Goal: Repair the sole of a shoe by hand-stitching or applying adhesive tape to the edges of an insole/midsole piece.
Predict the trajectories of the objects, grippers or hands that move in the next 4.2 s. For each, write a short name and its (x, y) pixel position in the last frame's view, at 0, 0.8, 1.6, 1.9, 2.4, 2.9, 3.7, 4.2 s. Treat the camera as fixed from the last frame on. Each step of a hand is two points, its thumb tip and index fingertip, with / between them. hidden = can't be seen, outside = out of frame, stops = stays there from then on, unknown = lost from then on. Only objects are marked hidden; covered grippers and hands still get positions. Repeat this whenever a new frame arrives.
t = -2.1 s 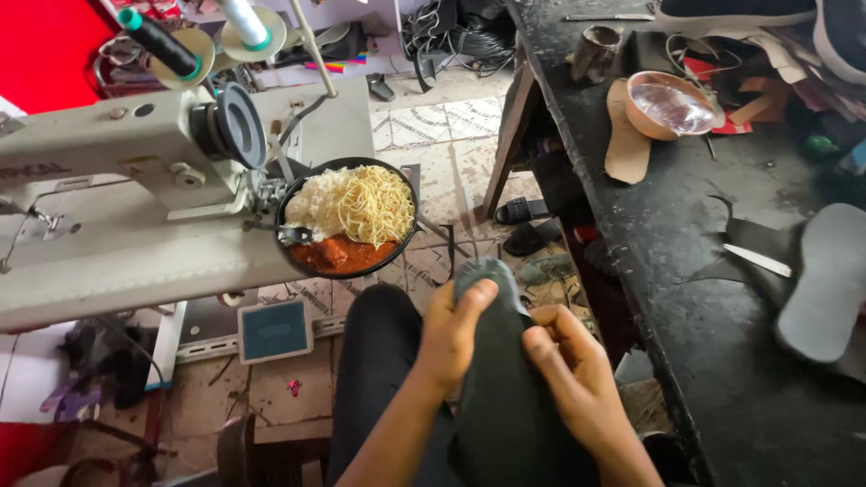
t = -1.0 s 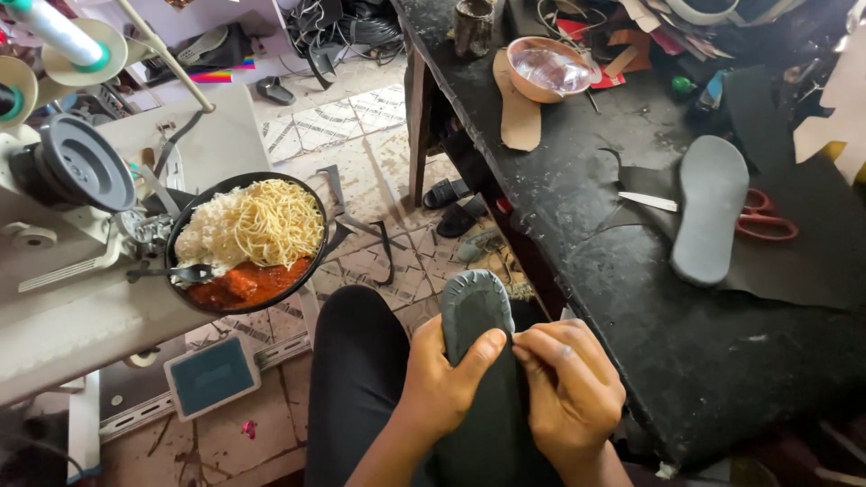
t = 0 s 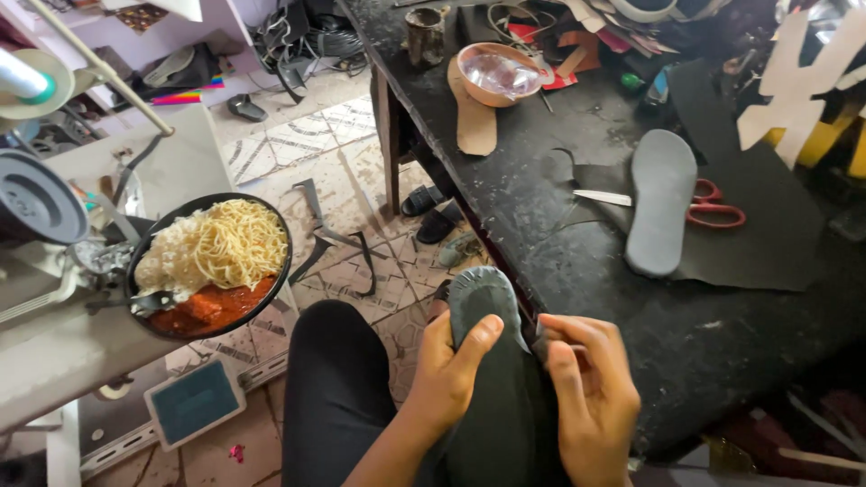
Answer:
dark insole with folded grey edging: (492, 388) (474, 384) (470, 388) (472, 390) (471, 381) (467, 380) (463, 381) (456, 381)
left hand: (493, 321)/(501, 331) (470, 316)/(472, 319) (475, 325)/(478, 335) (474, 326)/(483, 337) (448, 288)/(481, 314) (456, 297)/(476, 315) (453, 303)/(465, 332) (438, 299)/(458, 328)
right hand: (558, 341)/(549, 319) (468, 378)/(468, 351) (498, 366)/(502, 354) (498, 377)/(496, 353) (569, 317)/(543, 324) (499, 335)/(464, 342) (490, 354)/(498, 346) (484, 377)/(492, 362)

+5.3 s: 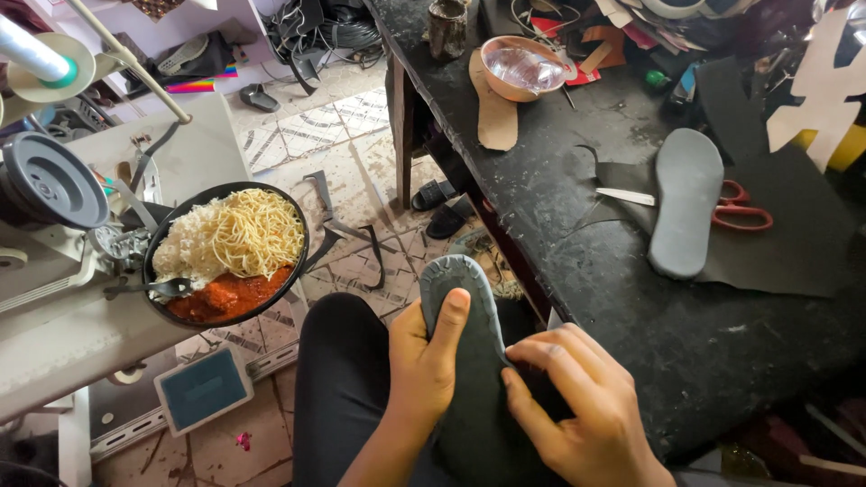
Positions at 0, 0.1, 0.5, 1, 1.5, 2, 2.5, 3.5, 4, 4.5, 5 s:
dark insole with folded grey edging: (476, 377) (477, 378) (485, 380) (480, 387) (482, 381) (491, 388) (475, 378) (481, 387) (490, 394) (483, 388) (491, 393)
left hand: (456, 295)/(468, 325) (458, 296)/(463, 333) (479, 299)/(476, 337) (463, 305)/(467, 344) (478, 300)/(467, 341) (499, 308)/(480, 339) (462, 299)/(462, 337) (468, 310)/(463, 348) (499, 319)/(484, 342) (468, 311)/(457, 357) (487, 319)/(468, 362)
right hand: (505, 376)/(516, 352) (505, 376)/(516, 355) (512, 367)/(526, 359) (522, 380)/(522, 359) (510, 386)/(516, 354) (513, 375)/(527, 362) (569, 342)/(537, 335) (528, 357)/(538, 332) (511, 358)/(521, 353) (560, 332)/(532, 328) (519, 348)/(524, 347)

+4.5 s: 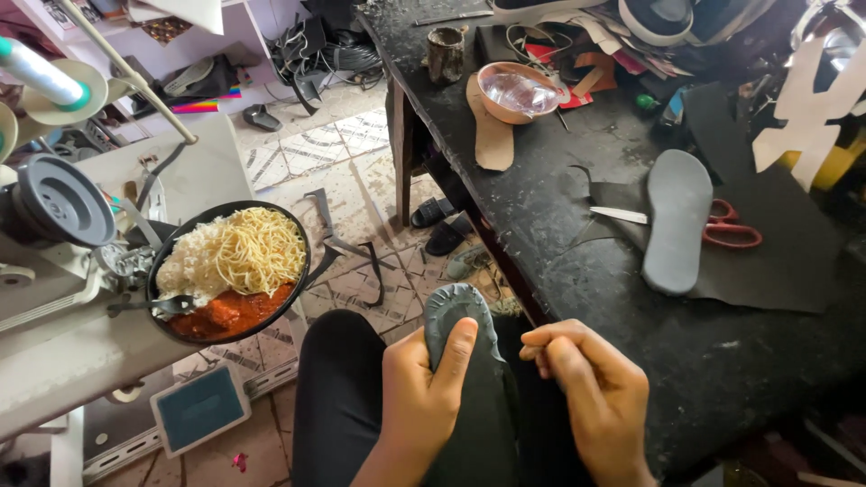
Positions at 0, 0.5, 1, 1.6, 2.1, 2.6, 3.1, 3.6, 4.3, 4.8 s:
left hand: (466, 324)/(456, 370) (484, 332)/(466, 374) (471, 326)/(466, 371) (484, 331)/(481, 355) (466, 322)/(465, 368) (479, 329)/(473, 368) (447, 319)/(462, 355) (462, 321)/(463, 364) (460, 312)/(460, 356) (468, 313)/(479, 346)
right hand: (556, 346)/(529, 342) (517, 361)/(521, 360) (514, 380)/(517, 361) (523, 383)/(521, 367) (540, 400)/(542, 371) (505, 356)/(510, 361) (503, 395)/(507, 364) (511, 402)/(514, 384) (496, 437)/(503, 438) (518, 377)/(516, 357)

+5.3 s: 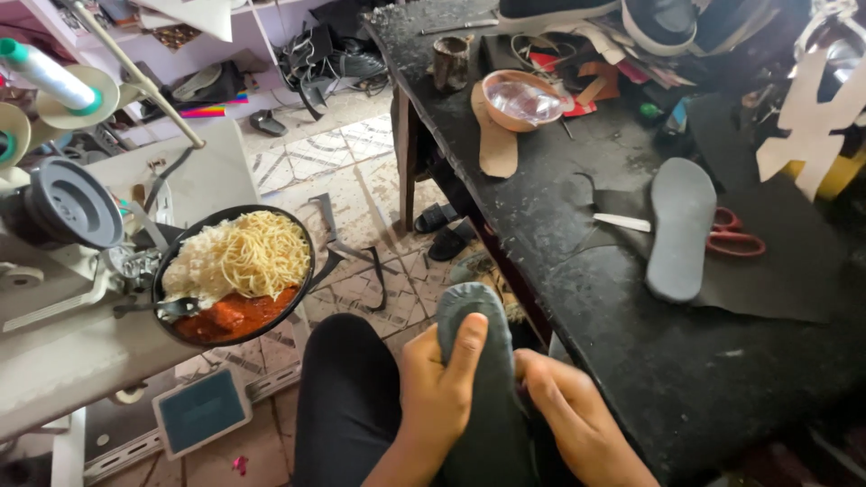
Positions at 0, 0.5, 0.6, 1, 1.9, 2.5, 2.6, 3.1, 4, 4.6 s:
dark insole with folded grey edging: (489, 398) (480, 372) (491, 362) (495, 361) (482, 361) (492, 369) (494, 368) (488, 366) (472, 353) (503, 376)
left hand: (476, 322)/(483, 357) (412, 313)/(457, 321) (395, 307)/(481, 311) (491, 349)/(503, 337) (488, 365)/(490, 350) (500, 380)/(502, 353) (505, 382)/(506, 351) (498, 376)/(500, 355) (471, 350)/(476, 346) (503, 388)/(522, 370)
right hand: (531, 370)/(497, 371) (498, 396)/(500, 384) (508, 380)/(501, 372) (525, 369)/(521, 353) (525, 368)/(528, 351) (527, 366)/(540, 356) (544, 358)/(551, 357) (533, 362)/(537, 356) (510, 451)/(514, 450) (548, 371)/(519, 342)

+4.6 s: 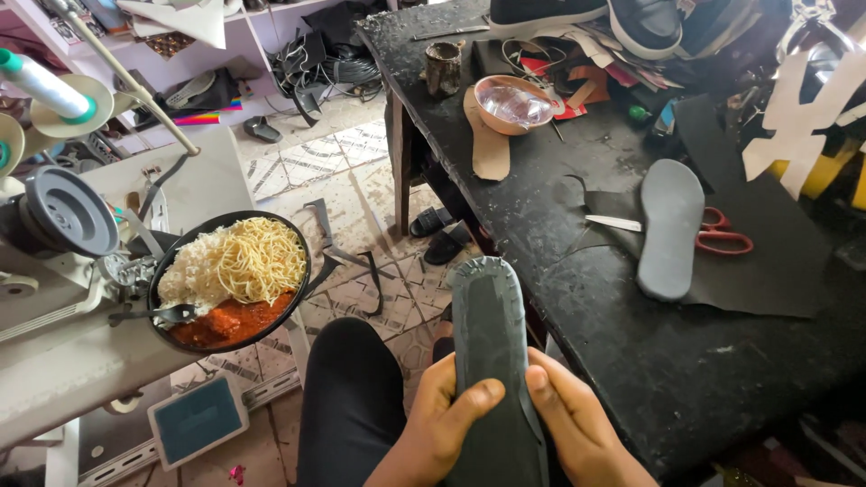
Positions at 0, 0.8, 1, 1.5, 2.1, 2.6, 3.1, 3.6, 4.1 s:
dark insole with folded grey edging: (494, 377) (496, 378) (501, 382) (496, 376) (493, 368) (491, 350) (474, 356) (449, 350) (457, 354)
left hand: (494, 388)/(512, 371) (492, 384)/(516, 370) (506, 392)/(521, 374) (499, 381)/(520, 366) (492, 370)/(501, 361) (423, 321)/(476, 332) (487, 363)/(490, 353) (461, 357)/(465, 339) (478, 370)/(480, 354)
right hand: (538, 371)/(509, 344) (543, 374)/(514, 358) (535, 397)/(524, 350) (589, 366)/(537, 410) (592, 360)/(539, 402) (527, 370)/(514, 351) (507, 374)/(503, 352) (496, 380)/(500, 353) (503, 362)/(510, 355)

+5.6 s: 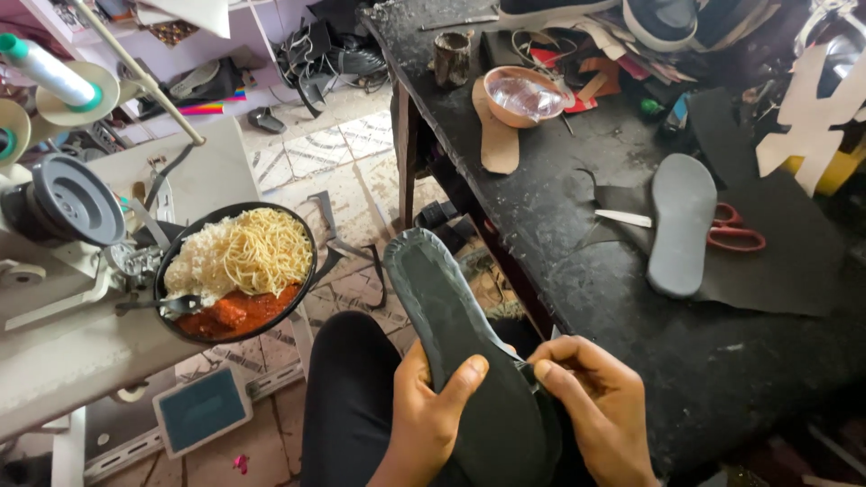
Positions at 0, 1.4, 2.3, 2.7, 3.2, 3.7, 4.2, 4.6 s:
dark insole with folded grey edging: (463, 349) (474, 353) (495, 353) (496, 356) (470, 349) (465, 350) (476, 345) (480, 342)
left hand: (479, 359)/(485, 341) (492, 366)/(492, 349) (509, 375)/(510, 344) (506, 375)/(505, 348) (506, 377)/(483, 333) (508, 378)/(479, 333) (508, 372)/(487, 326) (513, 371)/(487, 326)
right hand: (545, 368)/(532, 364) (532, 390)/(521, 364) (525, 362)/(506, 365) (553, 354)/(538, 386) (534, 383)/(534, 365) (532, 411)/(536, 381) (603, 376)/(606, 351) (536, 363)/(518, 390)

